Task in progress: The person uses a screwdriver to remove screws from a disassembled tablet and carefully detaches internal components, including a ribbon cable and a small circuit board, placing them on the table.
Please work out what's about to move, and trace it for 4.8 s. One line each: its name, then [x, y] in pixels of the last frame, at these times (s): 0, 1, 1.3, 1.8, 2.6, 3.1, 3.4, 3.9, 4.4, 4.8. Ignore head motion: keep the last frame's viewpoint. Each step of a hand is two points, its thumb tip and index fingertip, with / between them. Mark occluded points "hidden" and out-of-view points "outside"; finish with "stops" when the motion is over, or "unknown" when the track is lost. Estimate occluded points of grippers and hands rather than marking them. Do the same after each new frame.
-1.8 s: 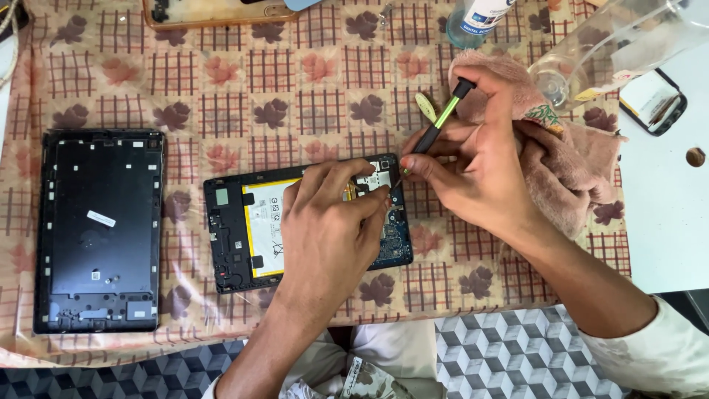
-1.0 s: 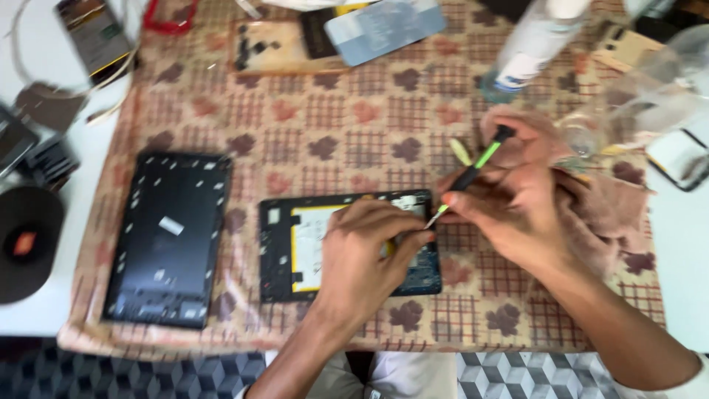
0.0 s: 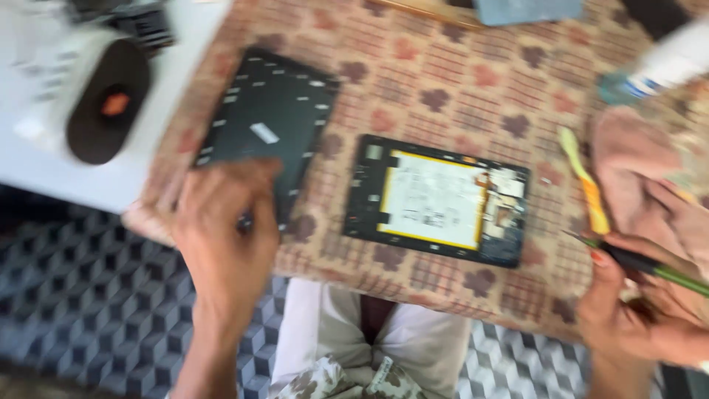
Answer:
green and black precision screwdriver: [648, 266] [631, 224] [627, 214] [606, 205] [592, 191] [593, 183] [587, 186] stops
left hand: [258, 186]/[271, 174] [516, 253]/[512, 218] [523, 258]/[516, 221] [524, 259]/[517, 222] [517, 259]/[509, 224] [515, 260]/[508, 225] [516, 261]/[510, 225] [517, 259]/[510, 224] [522, 253]/[528, 216] [514, 258]/[526, 222]
right hand: [607, 244]/[636, 249] [595, 226]/outside [588, 222]/[698, 205] [562, 220]/[666, 193] [548, 212]/[611, 165] [568, 204]/[618, 151] [556, 206]/[614, 154] [567, 208]/[614, 160] [557, 211]/[612, 160] [559, 212]/[613, 159]

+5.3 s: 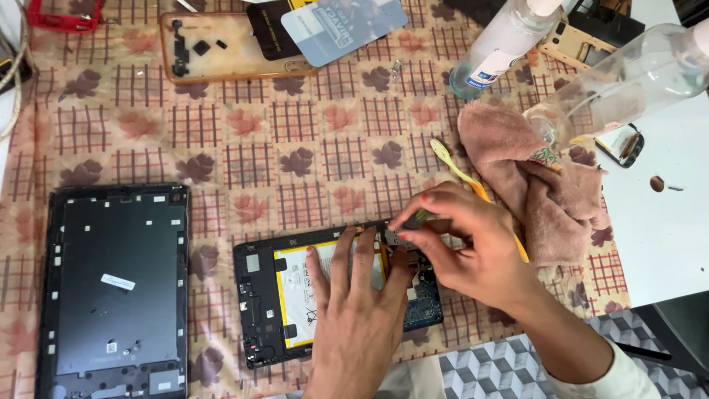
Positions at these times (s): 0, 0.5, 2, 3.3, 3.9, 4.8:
green and black precision screwdriver: [417, 218] [420, 215] [449, 189] [396, 186] [414, 206] [408, 216]
left hand: [398, 289]/[399, 257] [399, 290]/[397, 254] [401, 260]/[395, 234] [217, 356]/[209, 320] [400, 305]/[374, 272] [398, 300]/[378, 271]
right hand: [406, 237]/[424, 190] [415, 238]/[425, 189] [426, 218]/[483, 142] [386, 213]/[416, 155] [397, 222]/[434, 171] [395, 231]/[428, 194]

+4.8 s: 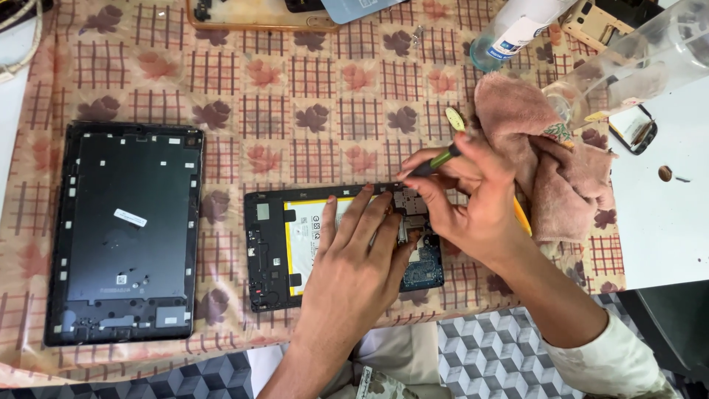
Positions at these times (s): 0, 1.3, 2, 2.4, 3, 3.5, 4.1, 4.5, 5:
green and black precision screwdriver: [433, 163] [416, 149] [411, 144] [408, 148] [418, 145] [429, 133] [427, 136] [425, 138] [416, 149]
left hand: [409, 249]/[392, 220] [410, 243]/[393, 212] [403, 241]/[396, 209] [408, 244]/[400, 211] [415, 254]/[403, 212] [391, 216]/[387, 197] [378, 192]/[382, 177] [375, 191]/[381, 174] [372, 188]/[377, 174]
right hand: [415, 180]/[461, 138] [405, 182]/[431, 116] [397, 176]/[430, 107] [394, 180]/[419, 110] [397, 175]/[427, 107] [413, 161]/[456, 87] [411, 162]/[451, 87] [405, 172]/[445, 96] [398, 174]/[424, 110]

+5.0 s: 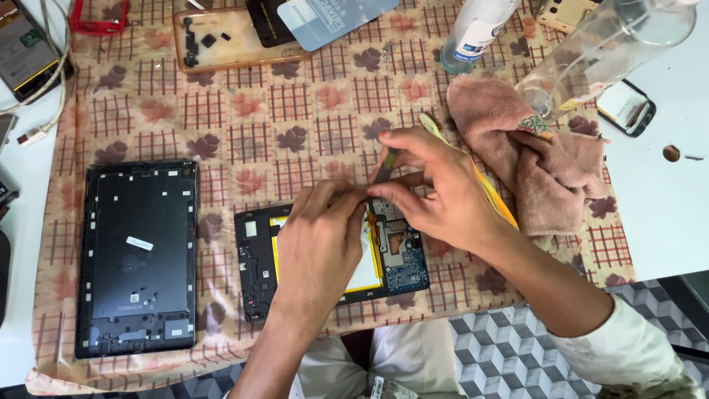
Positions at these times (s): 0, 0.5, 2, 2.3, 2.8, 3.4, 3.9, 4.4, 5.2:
green and black precision screwdriver: [385, 167] [386, 165] [433, 152] [418, 161] [391, 165] [417, 154] [417, 158] [408, 171] [402, 169]
left hand: [357, 208]/[362, 194] [359, 209]/[364, 193] [348, 208]/[350, 199] [112, 273]/[126, 270] [71, 293]/[83, 292] [400, 268]/[378, 225] [397, 258]/[384, 229] [398, 259]/[384, 234] [398, 258]/[383, 227]
right hand: [377, 193]/[381, 131] [382, 189]/[388, 133] [415, 170]/[465, 118] [403, 182]/[438, 136] [381, 182]/[403, 147] [400, 175]/[432, 113] [407, 183]/[428, 119] [393, 202]/[416, 135] [400, 192]/[404, 142]

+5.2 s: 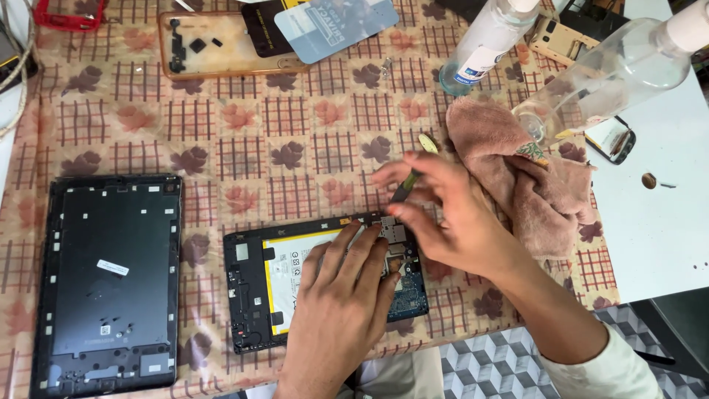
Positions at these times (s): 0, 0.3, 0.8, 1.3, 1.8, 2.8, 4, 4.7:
green and black precision screwdriver: [404, 187] [403, 184] [395, 190] [402, 178] [396, 188] [397, 180] [435, 158] [452, 146]
left hand: [394, 277]/[379, 244] [395, 275]/[381, 244] [404, 287]/[392, 245] [402, 285]/[390, 245] [406, 283]/[388, 244] [410, 285]/[388, 242] [384, 233]/[382, 206] [195, 303]/[208, 282]
right hand: [398, 210]/[410, 161] [400, 207]/[405, 153] [388, 208]/[392, 160] [396, 201]/[402, 148] [390, 220]/[402, 159] [388, 207]/[396, 147] [415, 179]/[462, 109] [431, 180]/[481, 119]

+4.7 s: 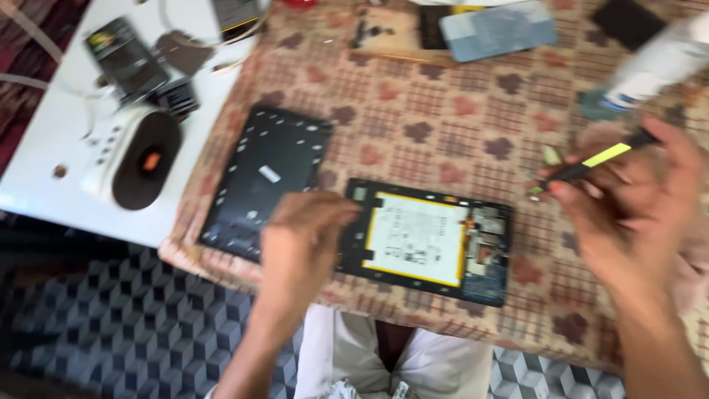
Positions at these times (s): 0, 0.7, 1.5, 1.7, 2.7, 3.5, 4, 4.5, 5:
green and black precision screwdriver: [590, 163] [594, 266] [574, 272] [583, 273] [553, 270] [592, 304] [538, 279] [581, 287] [586, 288]
small silver and black shield board: [491, 221] [491, 221] [491, 221] [491, 221] [495, 228] [499, 227] [496, 230] [579, 245] [585, 251]
left hand: [335, 219]/[351, 206] [395, 270]/[390, 223] [491, 241]/[485, 216] [500, 258]/[503, 219] [461, 246]/[467, 226] [469, 251]/[467, 239] [465, 233]/[473, 226] [466, 239]/[473, 226] [468, 221]/[469, 207]
right hand: [557, 191]/[631, 142] [586, 267]/[670, 276] [567, 267]/[614, 269] [576, 268]/[615, 269] [547, 271]/[582, 272] [590, 290]/[634, 281] [495, 260]/[519, 238] [562, 267]/[580, 268] [566, 271]/[584, 275]

